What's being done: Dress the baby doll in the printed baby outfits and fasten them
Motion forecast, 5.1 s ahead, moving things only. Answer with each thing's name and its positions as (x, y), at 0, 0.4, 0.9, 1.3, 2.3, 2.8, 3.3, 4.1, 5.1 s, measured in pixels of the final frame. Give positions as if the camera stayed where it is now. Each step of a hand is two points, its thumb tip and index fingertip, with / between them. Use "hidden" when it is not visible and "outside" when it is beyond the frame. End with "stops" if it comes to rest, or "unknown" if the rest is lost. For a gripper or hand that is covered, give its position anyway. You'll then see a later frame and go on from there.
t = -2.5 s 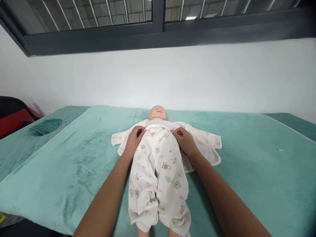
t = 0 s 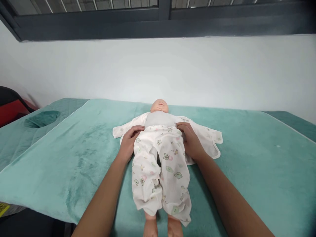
white printed baby pants: (160, 165) (161, 166) (161, 166) (162, 157) (163, 158) (163, 159) (166, 158) stops
left hand: (142, 133)/(143, 131) (146, 135)/(147, 131) (150, 127)/(149, 130) (149, 113)/(145, 118) (144, 131)/(144, 133) (145, 137)/(146, 135) (150, 139)/(151, 134) (148, 130)/(144, 130) (151, 126)/(152, 127)
right hand: (177, 137)/(175, 130) (181, 130)/(177, 130) (169, 128)/(171, 130) (169, 114)/(171, 117) (177, 121)/(177, 123) (177, 134)/(172, 131) (177, 129)/(179, 131) (176, 128)/(177, 128) (178, 126)/(175, 129)

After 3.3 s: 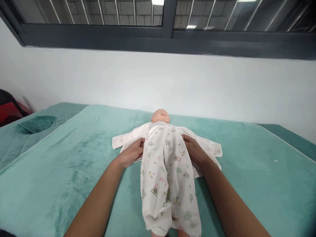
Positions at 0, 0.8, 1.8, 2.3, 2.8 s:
left hand: (151, 151)/(151, 146) (149, 142)/(144, 141) (152, 138)/(152, 138) (151, 140)/(149, 139) (151, 141)/(152, 140)
right hand: (178, 141)/(180, 144) (176, 139)/(177, 139) (179, 138)/(175, 140) (173, 141)/(171, 142) (173, 145)/(168, 140)

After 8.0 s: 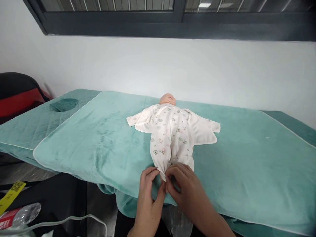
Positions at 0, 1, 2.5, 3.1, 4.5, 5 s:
white printed baby pants: (171, 140) (172, 143) (175, 146) (175, 148) (179, 146) (174, 146)
left hand: (159, 182)/(160, 172) (155, 196)/(159, 197) (180, 191)/(186, 188) (168, 191)/(173, 191) (165, 135)/(165, 126) (158, 135)/(163, 133)
right hand: (169, 177)/(166, 181) (174, 195)/(166, 193) (200, 207)/(198, 207) (202, 193)/(197, 190) unknown

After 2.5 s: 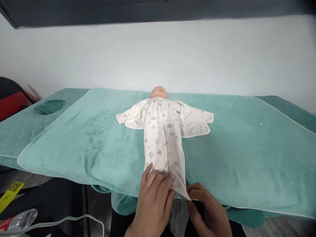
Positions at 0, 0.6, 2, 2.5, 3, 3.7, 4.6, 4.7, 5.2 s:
white printed baby pants: (164, 142) (164, 143) (168, 141) (161, 141) (160, 143) (165, 152) stops
white printed baby shirt: (187, 118) (187, 118) (187, 118) (187, 118) (187, 118) (187, 118) (165, 121) (164, 119) (162, 119)
left hand: (170, 187)/(176, 184) (157, 188)/(161, 188) (156, 130)/(156, 120) (148, 131)/(154, 128) unknown
right hand: (190, 202)/(188, 203) (194, 187)/(188, 184) unknown

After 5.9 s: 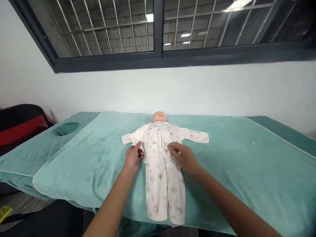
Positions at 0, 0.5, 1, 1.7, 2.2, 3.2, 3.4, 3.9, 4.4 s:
left hand: (141, 142)/(140, 146) (133, 140)/(134, 136) (137, 138)/(138, 132) (166, 160)/(166, 161) (134, 140)/(129, 134) (120, 137)/(118, 137) (118, 136)/(115, 135) (118, 142)/(117, 138) (157, 120)/(158, 122)
right hand: (170, 147)/(169, 150) (149, 130)/(152, 128) (151, 125)/(153, 127) (153, 126)/(153, 121) (162, 121)/(163, 121) (165, 125)/(163, 123) (165, 124)/(163, 123) (165, 124)/(166, 126) (162, 126)/(167, 127)

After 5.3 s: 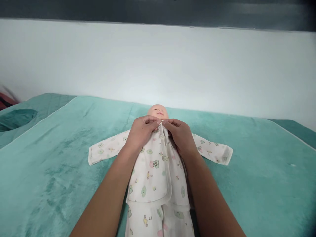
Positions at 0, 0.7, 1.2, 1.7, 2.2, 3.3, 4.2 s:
left hand: (162, 121)/(162, 124) (161, 122)/(161, 123) (164, 124)/(159, 122) (162, 126)/(159, 122) (155, 125)/(161, 125) (156, 126)/(156, 128) (150, 128)/(154, 127)
right hand: (164, 122)/(162, 125) (163, 123)/(160, 123) (157, 133)/(157, 127) (162, 127)/(161, 125) (162, 128)/(160, 127) (161, 128)/(159, 127) (163, 126)/(163, 128)

